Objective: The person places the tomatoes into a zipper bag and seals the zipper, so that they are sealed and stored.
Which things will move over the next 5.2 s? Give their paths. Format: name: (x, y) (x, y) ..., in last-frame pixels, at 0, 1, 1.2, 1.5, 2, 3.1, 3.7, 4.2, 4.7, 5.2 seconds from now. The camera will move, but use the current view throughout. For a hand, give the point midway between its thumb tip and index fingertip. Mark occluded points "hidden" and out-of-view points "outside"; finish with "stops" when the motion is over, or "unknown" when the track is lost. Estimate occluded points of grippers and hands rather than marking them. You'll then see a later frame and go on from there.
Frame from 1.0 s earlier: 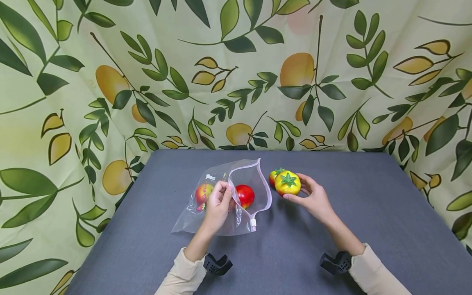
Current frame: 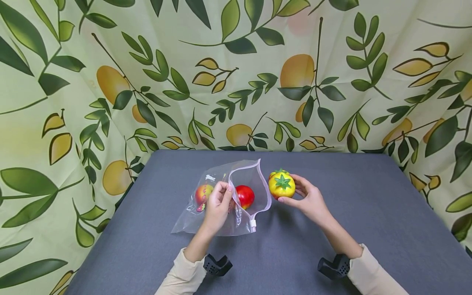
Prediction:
yellow-red tomato with green stem: (282, 186) (268, 191) (265, 191) (262, 190) (259, 186) (247, 177) (241, 175) (241, 175) (236, 173) (231, 180)
right hand: (288, 187) (273, 193) (270, 194) (266, 192) (263, 188) (260, 187) (265, 189) (273, 202) (271, 194) (270, 191)

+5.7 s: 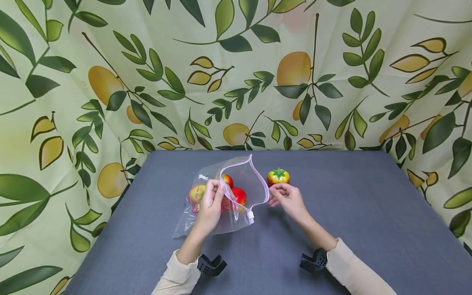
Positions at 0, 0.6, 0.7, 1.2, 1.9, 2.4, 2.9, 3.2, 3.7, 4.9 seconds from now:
right hand: (272, 192) (282, 183) (284, 182) (291, 177) (290, 176) (287, 178) stops

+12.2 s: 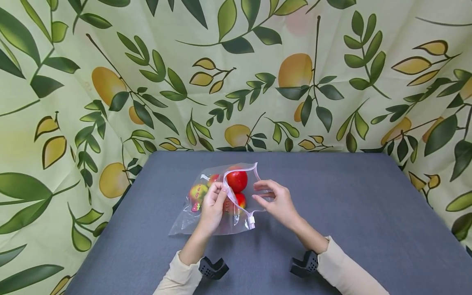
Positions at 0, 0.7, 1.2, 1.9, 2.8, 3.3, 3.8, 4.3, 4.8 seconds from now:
clear zipper bag with pink zip: (223, 200) (223, 200) (223, 200) (224, 200) (223, 201) (224, 202) (228, 203) (234, 204) (238, 200)
yellow-red tomato with green stem: (215, 181) (215, 181) (215, 181) (215, 181) (217, 184) (219, 184) (222, 184) (224, 184) (233, 177)
yellow-red tomato with green stem: (236, 179) (236, 179) (236, 179) (236, 179) (240, 179) (243, 180) (246, 181) (251, 183) (259, 180)
left hand: (229, 191) (229, 191) (230, 192) (231, 192) (242, 196) (249, 199) (258, 203) (268, 208) (276, 205)
right hand: (256, 193) (273, 196) (275, 199) (271, 204) (270, 205) (271, 204) (274, 205) (277, 204) (281, 199)

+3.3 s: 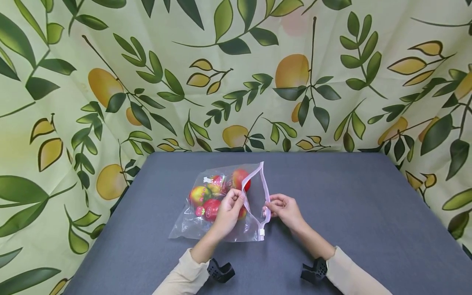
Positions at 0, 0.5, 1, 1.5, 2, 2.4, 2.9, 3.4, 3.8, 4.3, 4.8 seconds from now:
clear zipper bag with pink zip: (222, 202) (226, 204) (232, 205) (236, 201) (236, 196) stops
yellow-red tomato with green stem: (217, 185) (219, 185) (221, 184) (231, 177) (228, 174) stops
yellow-red tomato with green stem: (240, 180) (244, 182) (248, 184) (256, 181) (254, 176) (260, 178) stops
left hand: (247, 200) (256, 204) (266, 208) (273, 205) (272, 196) (275, 199) (276, 205) (278, 223) (283, 234) (290, 248) (290, 237)
right hand: (269, 205) (272, 205) (275, 204) (279, 199) (279, 196) (281, 202) (286, 213) (286, 227) (285, 235) (284, 232) (285, 231)

